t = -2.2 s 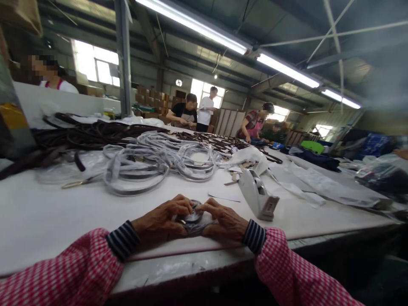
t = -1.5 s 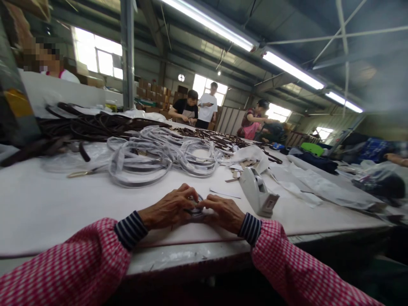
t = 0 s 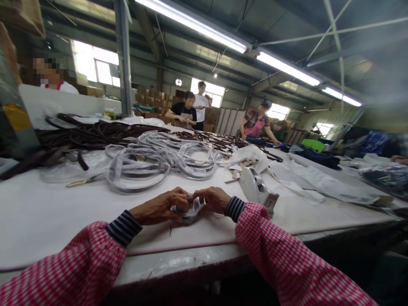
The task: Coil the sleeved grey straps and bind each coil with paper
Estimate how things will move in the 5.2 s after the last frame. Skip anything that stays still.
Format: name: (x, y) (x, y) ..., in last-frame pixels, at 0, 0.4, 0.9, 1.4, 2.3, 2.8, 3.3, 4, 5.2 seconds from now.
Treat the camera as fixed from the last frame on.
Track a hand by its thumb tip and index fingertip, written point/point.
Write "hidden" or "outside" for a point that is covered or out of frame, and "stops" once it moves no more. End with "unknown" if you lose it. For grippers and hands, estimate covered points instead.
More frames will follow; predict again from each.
grey sleeved strap with gold clasp: (189, 209) (188, 206) (190, 192) (187, 194) (191, 193) (192, 186) (184, 191) stops
paper strip: (228, 196) (228, 196) (228, 196) (228, 196) hidden hidden (220, 181) (200, 196) (201, 210)
left hand: (187, 221)/(186, 219) (180, 216)/(185, 210) (186, 206)/(193, 198) (188, 208)/(188, 205) (190, 203)/(186, 197) (195, 190)/(191, 189) (184, 179)/(185, 186) (185, 179)/(187, 181) (190, 182)/(186, 187)
right hand: (198, 215)/(191, 202) (195, 215)/(195, 205) (189, 213)/(190, 202) (191, 210)/(191, 205) unknown

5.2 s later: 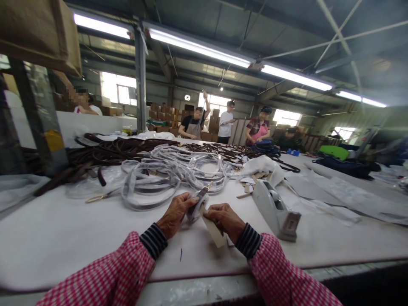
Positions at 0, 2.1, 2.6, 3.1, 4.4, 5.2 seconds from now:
grey sleeved strap with gold clasp: (198, 207) hidden hidden hidden (201, 217) (201, 208)

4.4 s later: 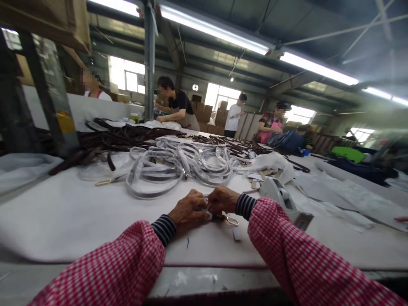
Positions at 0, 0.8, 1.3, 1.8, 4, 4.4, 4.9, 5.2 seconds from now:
grey sleeved strap with gold clasp: (208, 208) (207, 199) (210, 202) (213, 204) (201, 191) (199, 189) (208, 193) (207, 193)
paper strip: hidden hidden hidden hidden (201, 191) (200, 187) (208, 196) (207, 196)
left hand: (209, 216)/(205, 214) (210, 217)/(205, 212) (213, 220)/(208, 212) (212, 221)/(207, 214) (200, 190)/(196, 196) (201, 189)/(197, 196) (206, 197)/(202, 198) (208, 197)/(202, 198)
right hand: (213, 210)/(212, 213) (216, 213)/(203, 209) unknown

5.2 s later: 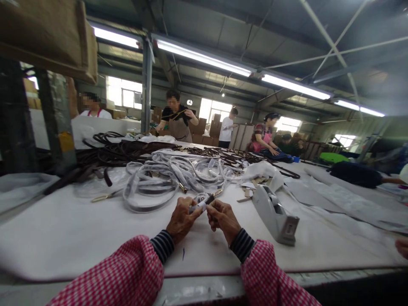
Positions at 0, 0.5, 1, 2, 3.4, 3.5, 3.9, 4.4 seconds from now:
grey sleeved strap with gold clasp: (201, 203) (200, 203) (202, 204) (200, 212) hidden hidden hidden hidden
left hand: (202, 207)/(197, 209) (201, 206)/(196, 209) (200, 205)/(194, 214) (199, 207)/(191, 217) unknown
right hand: (205, 205)/(211, 212) (201, 204)/(207, 212) (203, 203)/(210, 214) (200, 211)/(197, 204) (202, 220)/(200, 222) (204, 212)/(201, 216) (225, 188)/(224, 191) (199, 198)/(198, 200)

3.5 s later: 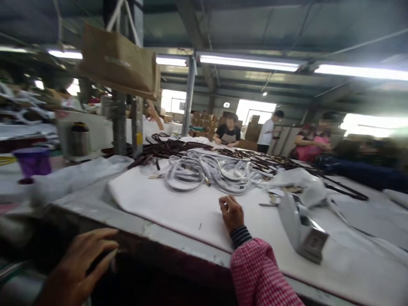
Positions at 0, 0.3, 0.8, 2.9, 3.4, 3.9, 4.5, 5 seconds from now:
grey sleeved strap with gold clasp: (233, 176) (233, 176) (228, 172) (388, 262) outside hidden (340, 285) (268, 216)
left hand: (134, 245)/(136, 242) (215, 224)/(217, 224) (213, 206)/(218, 201) unknown
right hand: (221, 202)/(219, 205) (244, 185)/(242, 188) (221, 192)/(220, 193) (350, 235)/(325, 231) outside outside outside/(364, 281) (299, 242)/(292, 234)

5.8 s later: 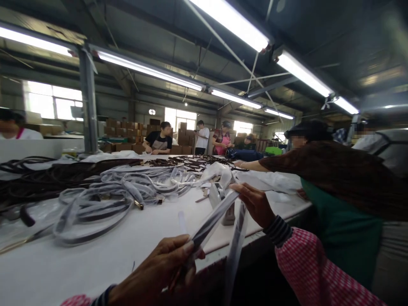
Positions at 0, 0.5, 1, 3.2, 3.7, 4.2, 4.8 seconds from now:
grey sleeved strap with gold clasp: (218, 212) (225, 214) (201, 207) (198, 211) (252, 295) (193, 276) (175, 221)
left hand: (198, 240)/(202, 262) (207, 230)/(202, 254) (177, 187)/(176, 193) unknown
right hand: (238, 194)/(229, 189) (245, 200)/(237, 197) (222, 230)/(222, 240) (282, 250)/(278, 261) (271, 295)/(271, 288) (203, 268)/(202, 274) (176, 246)/(170, 267)

